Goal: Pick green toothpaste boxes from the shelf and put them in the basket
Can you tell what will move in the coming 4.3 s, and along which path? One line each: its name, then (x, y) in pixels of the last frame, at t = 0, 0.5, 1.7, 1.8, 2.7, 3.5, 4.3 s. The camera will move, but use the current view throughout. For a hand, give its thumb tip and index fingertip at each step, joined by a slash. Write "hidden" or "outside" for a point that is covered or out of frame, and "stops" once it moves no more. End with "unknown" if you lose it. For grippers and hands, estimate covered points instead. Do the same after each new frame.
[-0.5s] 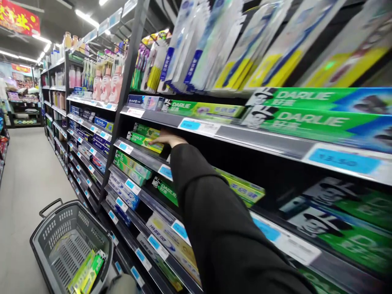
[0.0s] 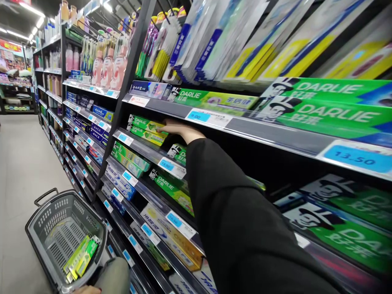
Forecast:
green and yellow Darlie toothpaste box: (149, 127) (150, 142) outside outside outside outside outside
right hand: (156, 131)/(159, 128) (161, 149)/(164, 144) unknown

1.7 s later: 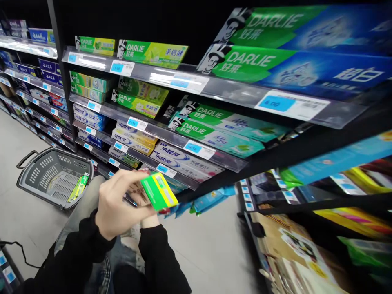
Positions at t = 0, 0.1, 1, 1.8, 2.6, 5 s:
green and yellow Darlie toothpaste box: (157, 192) (137, 170) (129, 180) (106, 183) (122, 179) hidden
green and yellow Darlie toothpaste box: (95, 46) (95, 46) (95, 46) (95, 46) (95, 46) (129, 175)
left hand: (153, 197)/(145, 175) (141, 181)/(126, 165) (102, 150)/(116, 149) (115, 161)/(120, 153) (117, 156)/(117, 159) unknown

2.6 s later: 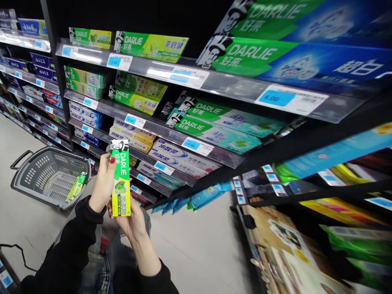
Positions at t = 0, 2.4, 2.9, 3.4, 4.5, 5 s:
green and yellow Darlie toothpaste box: (121, 178) hidden (101, 151) hidden hidden (112, 190)
green and yellow Darlie toothpaste box: (91, 38) (126, 171) (119, 169) (113, 167) (104, 165) (107, 164)
right hand: (128, 191)/(115, 191) (144, 181)/(146, 161) unknown

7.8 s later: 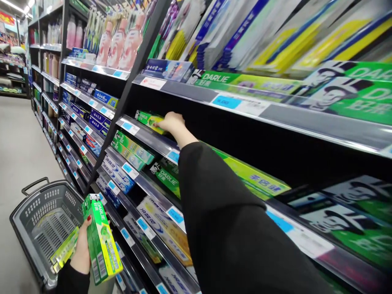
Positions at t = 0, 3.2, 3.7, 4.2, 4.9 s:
green and yellow Darlie toothpaste box: (96, 245) hidden hidden hidden outside
green and yellow Darlie toothpaste box: (105, 235) hidden hidden outside outside
green and yellow Darlie toothpaste box: (151, 123) hidden hidden outside outside

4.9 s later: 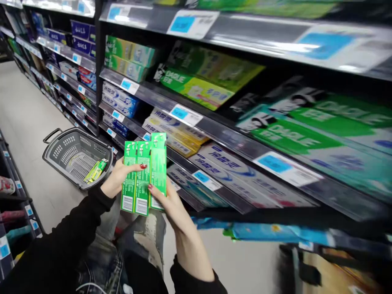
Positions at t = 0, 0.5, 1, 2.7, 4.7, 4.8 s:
green and yellow Darlie toothpaste box: (129, 177) (87, 166) (96, 170) hidden hidden hidden
green and yellow Darlie toothpaste box: (143, 178) (94, 165) (101, 170) hidden hidden hidden
green and yellow Darlie toothpaste box: (158, 171) (101, 164) (106, 168) (103, 167) hidden hidden
green and yellow Darlie toothpaste box: hidden hidden hidden hidden (141, 32) (152, 97)
green and yellow Darlie toothpaste box: hidden hidden hidden hidden (109, 41) (113, 102)
left hand: (145, 166)/(141, 158) (97, 159)/(97, 160) unknown
right hand: (147, 182)/(148, 168) (95, 161)/(95, 164) (98, 170)/(102, 175) (108, 161)/(110, 162) (142, 45)/(133, 59) (154, 106)/(132, 113)

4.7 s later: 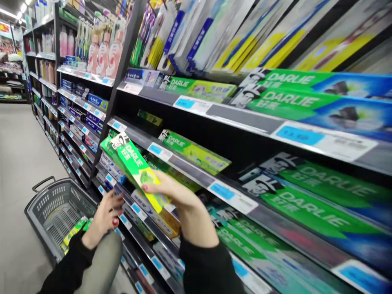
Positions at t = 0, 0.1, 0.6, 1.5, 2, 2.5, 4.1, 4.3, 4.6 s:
green and yellow Darlie toothpaste box: (138, 170) (142, 211) (131, 281) (101, 259) (94, 255) (94, 254) hidden (106, 250) (104, 245)
green and yellow Darlie toothpaste box: (119, 166) (116, 200) outside (176, 286) (183, 285) outside (153, 285) (157, 287) (169, 290)
right hand: (138, 184)/(132, 176) (144, 226)/(128, 212) outside/(144, 288) (184, 292)/(161, 278) outside/(164, 273) outside/(149, 283) outside/(142, 257) outside/(145, 255) outside/(168, 272)

